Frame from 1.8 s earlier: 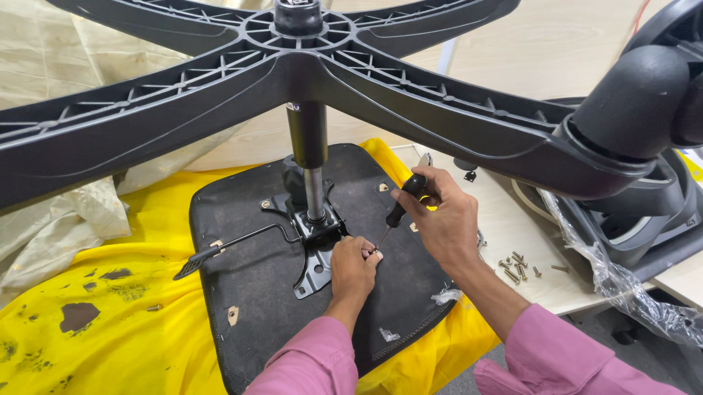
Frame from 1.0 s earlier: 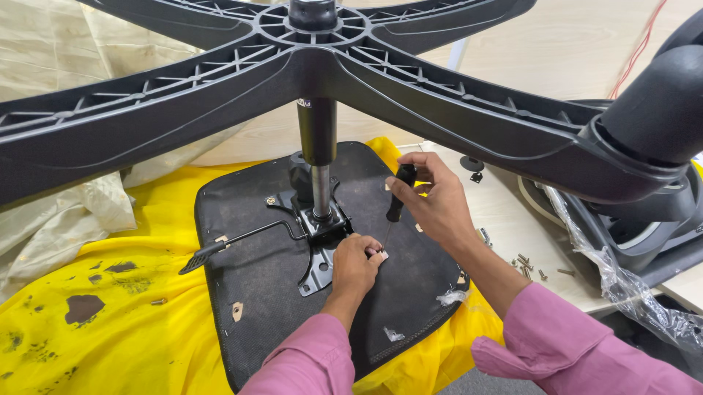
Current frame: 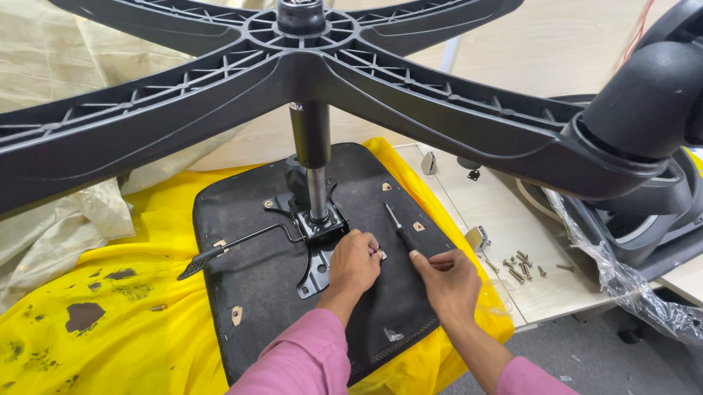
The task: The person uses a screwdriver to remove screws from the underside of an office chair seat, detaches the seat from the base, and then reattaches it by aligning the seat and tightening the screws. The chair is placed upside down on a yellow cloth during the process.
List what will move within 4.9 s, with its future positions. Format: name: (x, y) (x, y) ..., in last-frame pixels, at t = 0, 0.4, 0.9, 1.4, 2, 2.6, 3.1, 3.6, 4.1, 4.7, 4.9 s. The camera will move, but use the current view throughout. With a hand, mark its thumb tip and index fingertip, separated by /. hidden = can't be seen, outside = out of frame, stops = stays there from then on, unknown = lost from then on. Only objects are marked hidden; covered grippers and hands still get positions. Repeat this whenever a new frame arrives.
black-handled screwdriver: (403, 234) (387, 238) (403, 229) (401, 228) (402, 228) (405, 227) (407, 226) (411, 226) (385, 218) (383, 218) (379, 216)
left hand: (381, 255)/(375, 252) (381, 254)/(375, 247) (376, 249)/(375, 251) (377, 256)/(376, 245) (381, 256)/(380, 251) (373, 256)/(375, 249) (372, 254)/(371, 248) (380, 254)/(373, 248) (356, 245)/(355, 237) (363, 263)/(355, 245) (364, 264)/(356, 243)
right hand: (415, 258)/(435, 264) (393, 259)/(406, 244) (394, 249)/(402, 254) (391, 251)/(398, 251) (389, 252)/(395, 249) (392, 253)/(396, 248) (393, 251)/(398, 247) (394, 247)/(401, 246) (371, 245)/(392, 237) (372, 247)/(390, 242) (375, 244)/(389, 236)

